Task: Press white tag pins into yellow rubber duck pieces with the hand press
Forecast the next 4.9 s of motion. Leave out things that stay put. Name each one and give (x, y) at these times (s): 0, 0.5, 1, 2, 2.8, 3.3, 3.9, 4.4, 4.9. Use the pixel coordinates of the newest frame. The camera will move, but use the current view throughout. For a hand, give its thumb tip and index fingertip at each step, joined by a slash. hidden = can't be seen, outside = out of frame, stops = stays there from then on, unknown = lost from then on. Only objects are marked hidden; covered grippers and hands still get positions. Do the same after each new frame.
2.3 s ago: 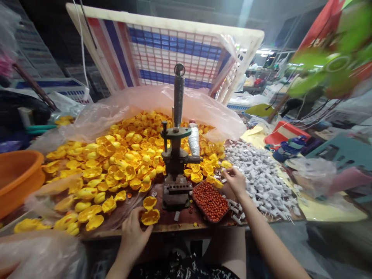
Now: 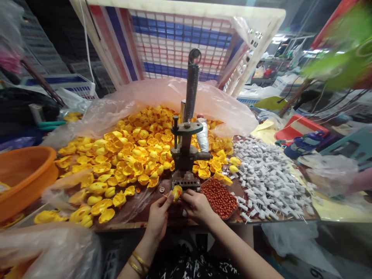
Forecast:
hand press lever with red knob: (203, 135) (203, 135) (206, 127) (203, 134) stops
yellow duck shell: (177, 192) (175, 179) (176, 177) hidden hidden hidden hidden hidden hidden
yellow duck shell: hidden hidden hidden hidden (183, 205) (179, 209) (179, 196) (173, 188) (177, 187)
left hand: (175, 195)/(177, 192) (178, 183)/(178, 179) (180, 182)/(184, 180) unknown
right hand: (179, 200)/(183, 204) (183, 185)/(186, 188) (209, 104)/(202, 115) (234, 177)/(231, 177) (188, 197)/(185, 192) (184, 209)/(178, 197) (188, 200)/(190, 200) (214, 190)/(211, 190) (181, 196)/(185, 196)

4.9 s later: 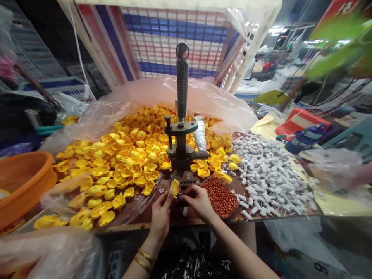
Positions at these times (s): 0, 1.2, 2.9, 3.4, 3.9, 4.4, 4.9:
hand press lever with red knob: (200, 133) (200, 133) (201, 125) (199, 136) stops
yellow duck shell: (175, 188) (174, 187) (174, 177) (173, 181) hidden hidden hidden
yellow duck shell: hidden hidden hidden hidden hidden (169, 197) (176, 197)
left hand: (173, 193)/(174, 188) (172, 192)/(173, 187) (179, 182)/(182, 178) (173, 182)/(174, 179) (153, 189)/(149, 186) (168, 205)/(164, 195) (170, 211)/(178, 196)
right hand: (179, 196)/(183, 196) (182, 194)/(178, 195) (208, 96)/(199, 108) (203, 113)/(198, 118) (229, 168)/(237, 174) (208, 194)/(207, 186) (183, 210)/(176, 207)

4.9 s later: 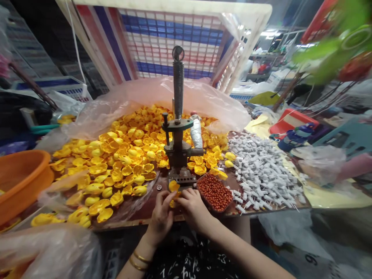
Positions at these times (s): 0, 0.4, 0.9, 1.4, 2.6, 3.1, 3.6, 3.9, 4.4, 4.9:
hand press lever with red knob: (196, 132) (196, 132) (196, 132) (196, 132) (196, 128) (204, 126) (195, 134) stops
yellow duck shell: (174, 193) (164, 188) (172, 187) (173, 187) (171, 175) (172, 175) (170, 180) (166, 202) (165, 242) (166, 233)
left hand: (167, 207)/(175, 192) (167, 193)/(164, 188) (172, 192)/(171, 188) (172, 192)/(171, 190) (177, 179)/(179, 176) (176, 180)/(180, 178) (170, 180)/(171, 179) (164, 203)/(166, 201) (160, 237)/(165, 237) (163, 234)/(164, 237)
right hand: (180, 205)/(174, 202) (212, 187)/(210, 190) (180, 192)/(179, 192) (178, 194)/(180, 193) (196, 101)/(193, 111) (204, 115)/(201, 123) (199, 128)/(198, 124) (182, 206)/(176, 196) (170, 246)/(166, 240) (172, 235)/(164, 226)

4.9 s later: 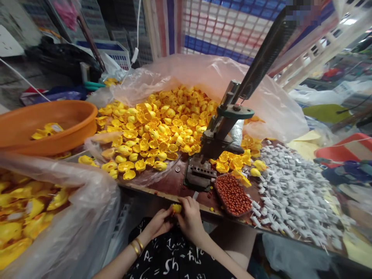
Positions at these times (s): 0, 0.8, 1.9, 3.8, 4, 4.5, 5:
yellow duck shell: (176, 208) (177, 215) (183, 210) hidden hidden hidden hidden
yellow duck shell: hidden hidden hidden hidden hidden (175, 154) (193, 176)
left hand: (174, 208)/(174, 211) (174, 218)/(175, 211) (180, 212)/(183, 204) unknown
right hand: (181, 212)/(177, 202) (183, 216)/(179, 207) (192, 214)/(188, 202) (249, 167)/(243, 166) (248, 170)/(245, 170) (257, 172)/(255, 166) (203, 181)/(203, 175)

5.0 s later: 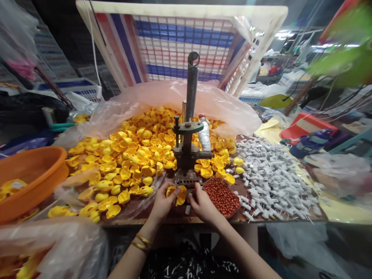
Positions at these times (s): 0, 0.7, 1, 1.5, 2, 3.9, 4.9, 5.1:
yellow duck shell: (177, 194) (186, 190) (185, 189) (180, 187) (180, 187) hidden hidden hidden
left hand: (182, 188)/(176, 190) (186, 198)/(178, 184) (190, 203)/(190, 193) (177, 190)/(178, 189) (178, 189)/(180, 189) (163, 174)/(159, 169) (180, 195)/(179, 183) (177, 198)/(180, 183)
right hand: (188, 195)/(187, 189) (186, 194)/(193, 195) (196, 196)/(197, 197) (201, 192)/(200, 192) (186, 195)/(184, 193) (231, 171)/(230, 173) (185, 196)/(187, 191) (182, 198)/(182, 195)

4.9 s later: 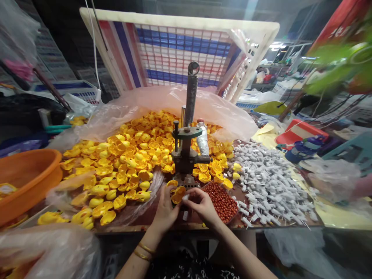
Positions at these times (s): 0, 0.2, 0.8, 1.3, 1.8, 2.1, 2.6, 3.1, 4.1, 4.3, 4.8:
hand press lever with red knob: (202, 138) (202, 138) (202, 138) (202, 138) (202, 138) (202, 138) (221, 142) (224, 156) (203, 143) stops
yellow duck shell: (177, 192) (178, 192) (168, 189) (176, 191) (175, 189) (177, 180) (177, 179) (178, 181) (171, 188) (170, 201) (176, 243)
left hand: (179, 200)/(177, 188) (175, 203)/(179, 188) (173, 196)/(168, 191) (177, 192)/(176, 189) (176, 192)/(176, 187) (179, 183)/(179, 178) (179, 185)/(184, 183) (179, 186)/(184, 183) (171, 189)/(173, 186) (169, 204)/(171, 199) (176, 246)/(177, 248)
right hand: (183, 201)/(185, 196) (180, 204)/(180, 200) (217, 192)/(214, 195) (181, 200)/(178, 199) (180, 196)/(180, 196) (193, 174)/(195, 178) (221, 131)/(212, 141) (220, 142)/(216, 151) (210, 136)/(210, 130) (199, 192)/(195, 186) (182, 248)/(176, 241)

